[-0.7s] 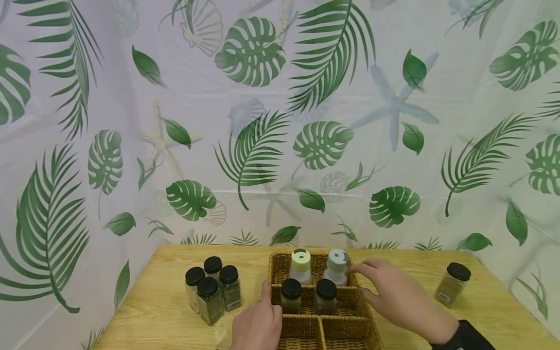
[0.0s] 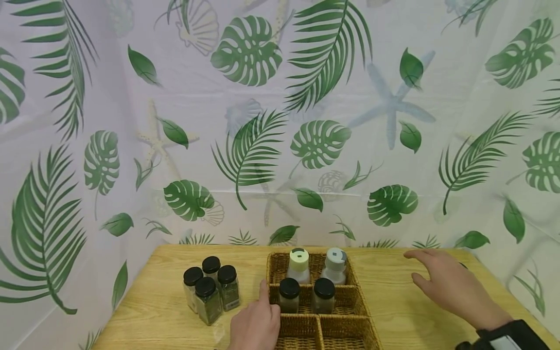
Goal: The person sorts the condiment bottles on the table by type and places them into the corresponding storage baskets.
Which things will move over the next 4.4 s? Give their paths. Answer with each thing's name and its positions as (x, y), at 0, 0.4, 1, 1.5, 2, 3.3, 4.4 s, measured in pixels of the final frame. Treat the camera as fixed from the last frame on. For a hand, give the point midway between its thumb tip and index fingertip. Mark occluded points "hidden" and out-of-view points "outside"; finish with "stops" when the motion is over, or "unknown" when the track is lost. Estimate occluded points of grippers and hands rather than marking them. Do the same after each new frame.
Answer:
black-lidded jar of brown spice: (445, 286) (445, 286) (445, 284) (445, 284) (445, 284) (429, 278) (380, 278)
right hand: (404, 259) (423, 256) (435, 256) (437, 257) (437, 261) (419, 256) (375, 257)

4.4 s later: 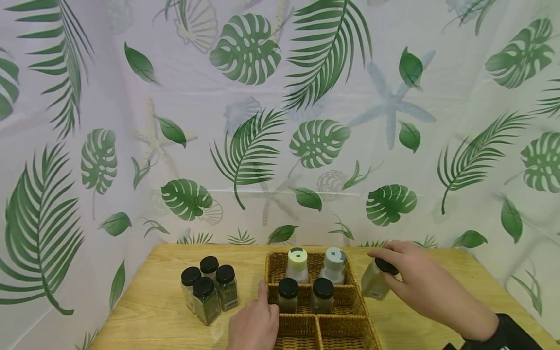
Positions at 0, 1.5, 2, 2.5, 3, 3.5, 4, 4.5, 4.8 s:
black-lidded jar of brown spice: (379, 278) (348, 296) stops
left hand: (279, 281) (279, 282) (279, 283) (279, 283) (279, 282) (279, 282) (279, 282) (278, 280) (264, 265)
right hand: (373, 256) (347, 276) (344, 283) (345, 282) (361, 285) (363, 293) stops

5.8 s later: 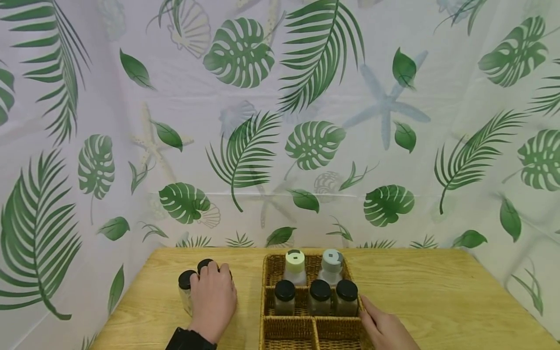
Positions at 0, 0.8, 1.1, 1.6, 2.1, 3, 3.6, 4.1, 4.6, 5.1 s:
black-lidded jar of green herbs: (229, 284) (242, 280) (253, 277) (297, 294) (340, 307) (361, 332) (367, 334) (366, 331) (359, 336) (359, 336)
left hand: (242, 268) (252, 260) (264, 263) (304, 276) (346, 292) (364, 315) (369, 317) (369, 316) (355, 296) (317, 284)

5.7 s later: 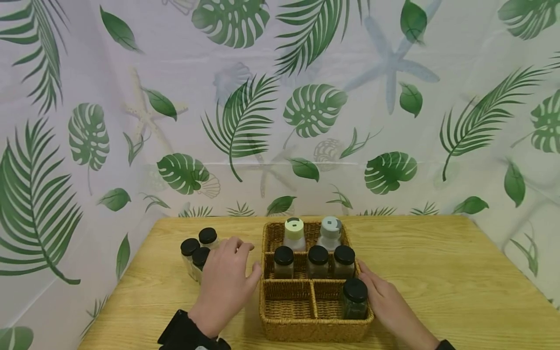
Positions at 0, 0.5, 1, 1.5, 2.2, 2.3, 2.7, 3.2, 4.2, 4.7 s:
black-lidded jar of green herbs: (200, 261) (205, 263) (209, 265) (210, 267) (215, 264) (218, 262) (230, 262) (244, 260) (293, 263) (321, 270)
left hand: (267, 248) (235, 246) (225, 252) (223, 253) (229, 249) (232, 248) (242, 243) (255, 241) (304, 243) (330, 249)

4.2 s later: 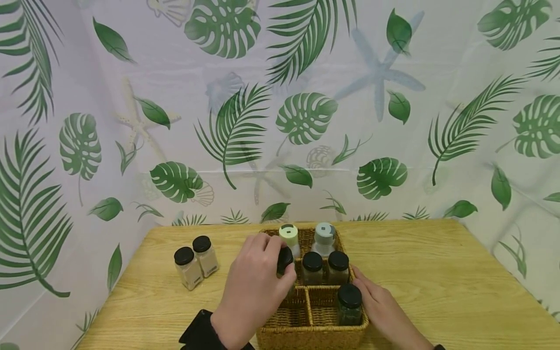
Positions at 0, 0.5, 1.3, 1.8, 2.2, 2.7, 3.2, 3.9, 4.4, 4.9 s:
black-lidded jar of green herbs: (286, 268) (314, 275) (331, 284) (332, 294) (331, 300) (331, 303) (332, 304) (326, 307) stops
left hand: (298, 248) (324, 254) (339, 260) (337, 274) (336, 283) (335, 287) (338, 290) (314, 259) (262, 241) (232, 239)

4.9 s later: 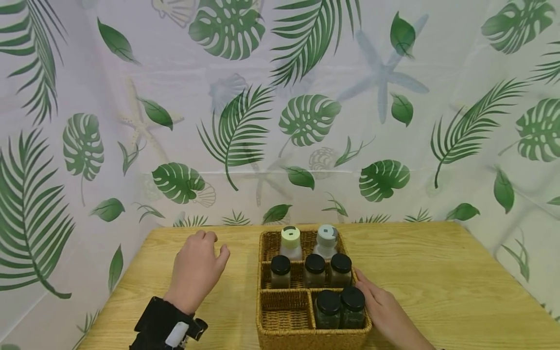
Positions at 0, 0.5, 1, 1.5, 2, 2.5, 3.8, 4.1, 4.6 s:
black-lidded jar of white powder: (210, 254) (211, 252) (211, 251) (211, 254) (212, 255) (216, 258) (235, 260) (244, 262) (265, 274)
left hand: (234, 240) (226, 240) (224, 237) (224, 240) (225, 239) (227, 240) (248, 238) (257, 241) (276, 252)

